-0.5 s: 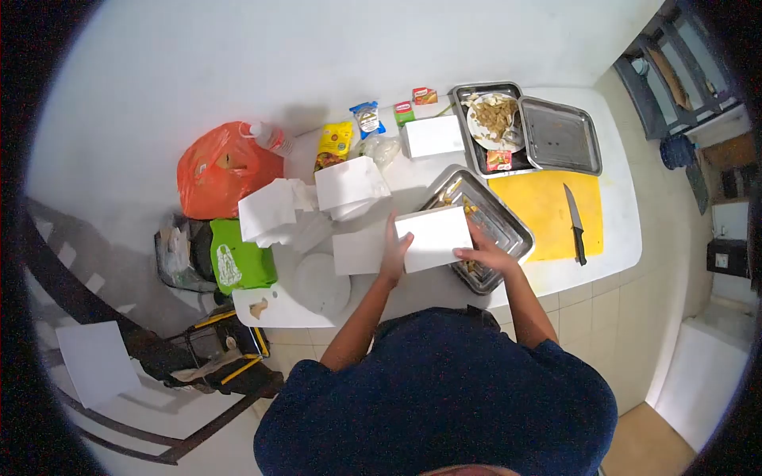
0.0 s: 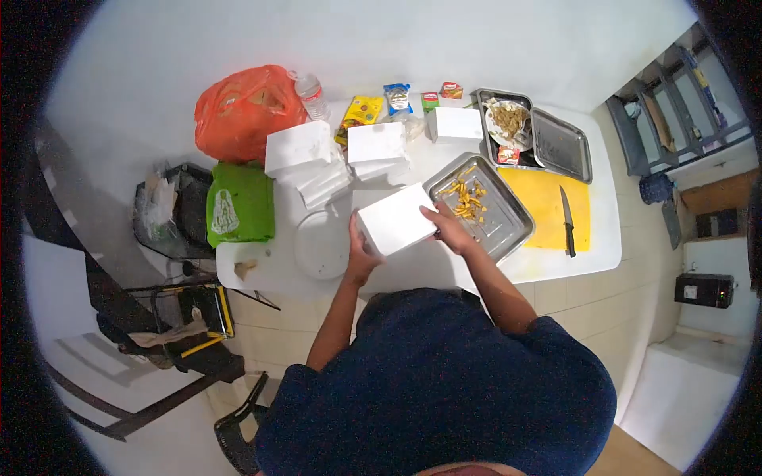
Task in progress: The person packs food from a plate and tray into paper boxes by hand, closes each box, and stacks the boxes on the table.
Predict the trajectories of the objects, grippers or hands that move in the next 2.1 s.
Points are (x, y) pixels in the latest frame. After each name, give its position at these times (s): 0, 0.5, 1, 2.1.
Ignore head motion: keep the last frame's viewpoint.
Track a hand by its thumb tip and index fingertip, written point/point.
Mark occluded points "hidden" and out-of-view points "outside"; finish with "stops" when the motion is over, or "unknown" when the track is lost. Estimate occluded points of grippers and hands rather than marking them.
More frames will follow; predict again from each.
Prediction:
closed white paper box: (396, 219) (365, 239) (370, 209) (375, 207)
white paper box: hidden (375, 266) (347, 271) (415, 277)
left hand: (391, 260)/(359, 211) (366, 280)/(335, 239) (342, 299)/(318, 255) (402, 305)/(390, 263)
right hand: (424, 209)/(427, 206) (400, 224)/(405, 226) (402, 209)/(405, 201) (423, 294)/(426, 278)

